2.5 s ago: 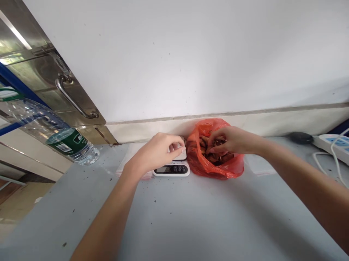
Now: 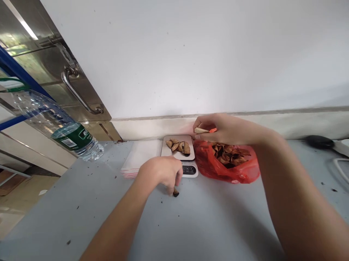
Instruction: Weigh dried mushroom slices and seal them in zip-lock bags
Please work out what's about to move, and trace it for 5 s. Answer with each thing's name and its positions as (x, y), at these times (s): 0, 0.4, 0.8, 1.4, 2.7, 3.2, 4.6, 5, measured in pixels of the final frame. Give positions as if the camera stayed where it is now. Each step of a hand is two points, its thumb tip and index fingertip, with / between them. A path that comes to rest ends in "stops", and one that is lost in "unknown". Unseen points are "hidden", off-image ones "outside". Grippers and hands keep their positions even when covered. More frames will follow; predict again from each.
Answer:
clear zip-lock bag: (140, 154) (140, 154) (140, 154) (144, 160) (142, 152) (159, 149) (149, 145) (151, 146)
single dried mushroom slice: (176, 193) (176, 162) hidden hidden hidden hidden hidden hidden
left hand: (169, 195)/(175, 189) (174, 170)/(175, 168) (163, 156)/(164, 153) (143, 165)/(142, 168) (153, 139)/(152, 142) (163, 135)/(162, 132) (159, 156)/(157, 147) (160, 157)/(159, 149)
right hand: (197, 138)/(199, 137) (224, 156)/(238, 145) (222, 150)/(236, 146) (191, 165)/(186, 162) (163, 146)/(156, 146) (166, 143)/(171, 146) (179, 149)/(179, 143) (182, 149)/(178, 142)

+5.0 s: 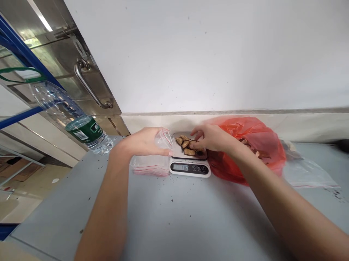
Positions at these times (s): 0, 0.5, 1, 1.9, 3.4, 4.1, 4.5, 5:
handful of dried mushroom slices: (188, 145) (188, 145) (188, 145) (188, 145) (184, 140) (172, 154) (207, 157) (208, 144)
clear zip-lock bag: (163, 141) (164, 142) (164, 142) (162, 143) (159, 145) (176, 141) (200, 144) (205, 129)
single dried mushroom slice: hidden (195, 137) (196, 135) (235, 136) hidden hidden hidden hidden
left hand: (173, 153)/(170, 145) (173, 154)/(170, 145) (174, 154)/(170, 144) (173, 155)/(168, 144) (172, 153)/(163, 145) (201, 140)/(189, 124) (222, 138)/(209, 132) (208, 116)/(190, 121)
right hand: (194, 147)/(189, 139) (193, 138)/(192, 131) (195, 135)/(195, 130) (229, 134)/(225, 130) (186, 147)/(177, 143) (195, 127)/(189, 129) (216, 135)/(229, 134) (222, 124)/(224, 118)

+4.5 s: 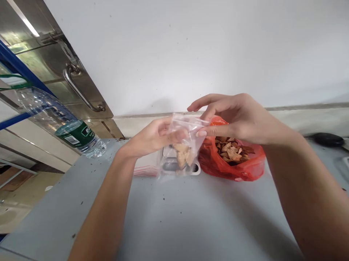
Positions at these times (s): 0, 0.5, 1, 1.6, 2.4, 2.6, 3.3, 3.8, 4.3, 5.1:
handful of dried mushroom slices: (183, 155) (184, 144) (188, 150) (186, 151) (199, 157) (204, 158) (202, 156) (185, 157) (183, 149) (203, 136)
clear zip-lock bag: (183, 144) (189, 129) (191, 139) (190, 139) (200, 145) (204, 147) (199, 145) (188, 143) (188, 133) (230, 127)
left hand: (199, 138)/(194, 132) (188, 117)/(175, 122) (183, 122)/(178, 125) (185, 123)/(183, 126) (189, 127)/(191, 133) (190, 129)/(191, 139) (182, 123)/(184, 135) (185, 126)/(184, 136) (190, 127)/(187, 127) (207, 123)/(190, 109)
right hand: (195, 134)/(208, 133) (202, 124)/(205, 119) (210, 133)/(216, 134) (199, 134)/(219, 135) (196, 134)/(211, 141) (190, 134)/(208, 140) (200, 131)/(208, 138) (199, 135)/(211, 139) (200, 126)/(220, 132) unknown

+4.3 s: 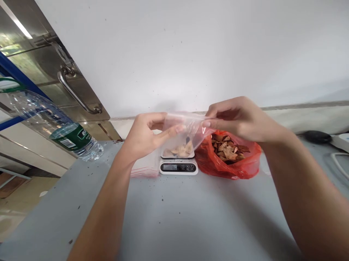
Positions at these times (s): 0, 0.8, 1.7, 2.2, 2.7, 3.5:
handful of dried mushroom slices: (180, 150) (197, 137) (249, 140) (275, 142) stops
clear zip-lock bag: (184, 134) (222, 127) (259, 139) (274, 144) stops
handful of dried mushroom slices: hidden hidden hidden (221, 148) (221, 148) (223, 138)
left hand: (186, 128)/(184, 128) (203, 124)/(186, 111) (234, 152)/(225, 161) (211, 147)/(205, 156) (207, 147)/(205, 156) (176, 144)/(172, 145)

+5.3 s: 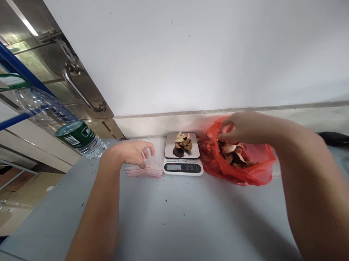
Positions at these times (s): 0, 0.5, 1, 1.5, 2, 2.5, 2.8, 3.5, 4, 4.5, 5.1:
handful of dried mushroom slices: (183, 144) (183, 144) (183, 144) (183, 144) (183, 144) (182, 142) (183, 142) (182, 134) (184, 139) (185, 131) (158, 150)
clear zip-lock bag: (147, 158) (147, 158) (150, 146) (165, 138) (158, 136) (159, 144) (162, 144) (168, 143) (169, 144) (169, 141) (160, 137)
left hand: (143, 168)/(151, 158) (142, 160)/(148, 155) (158, 133)/(153, 122) (177, 158)/(171, 111) (167, 150)/(163, 124) (165, 157)/(162, 140) (167, 159)/(166, 140) (184, 154)/(177, 126) (186, 158)/(180, 127) (184, 151)/(179, 122) (173, 136)/(169, 109)
right hand: (224, 141)/(236, 139) (206, 139)/(208, 139) (166, 141)/(167, 148) (165, 139)/(165, 126) (170, 132)/(173, 125) (177, 152)/(175, 142) (182, 153)/(176, 144) (183, 146)/(173, 138) (183, 153)/(171, 142) (176, 140)/(177, 140) (172, 118)/(165, 113)

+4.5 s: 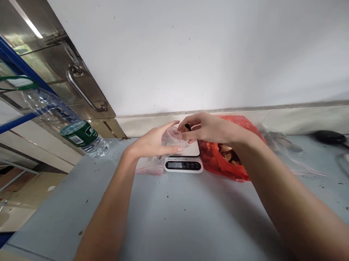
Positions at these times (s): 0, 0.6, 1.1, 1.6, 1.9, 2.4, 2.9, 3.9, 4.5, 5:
handful of dried mushroom slices: (185, 130) (160, 148) (166, 154) (183, 148) (187, 148) (184, 155) (190, 154) (194, 154) (185, 152) (183, 156)
clear zip-lock bag: (171, 139) (163, 135) (170, 138) (185, 131) (188, 132) (188, 142) (193, 142) (197, 143) (189, 140) (189, 144)
left hand: (184, 149)/(180, 122) (175, 134)/(170, 108) (175, 110)/(184, 112) (173, 113)/(174, 120) (177, 115)/(176, 119) (179, 125)/(180, 132) (185, 125)/(184, 130) (187, 125)/(187, 132) (179, 120)/(179, 125) (195, 125)/(193, 128)
right hand: (178, 138)/(178, 138) (174, 118)/(167, 113) (177, 117)/(187, 122) (193, 120)/(190, 102) (196, 116)/(205, 121) (197, 129)/(213, 132) (200, 129)/(212, 133) (194, 129)/(203, 134) (201, 131)/(215, 131) (201, 144)/(192, 146)

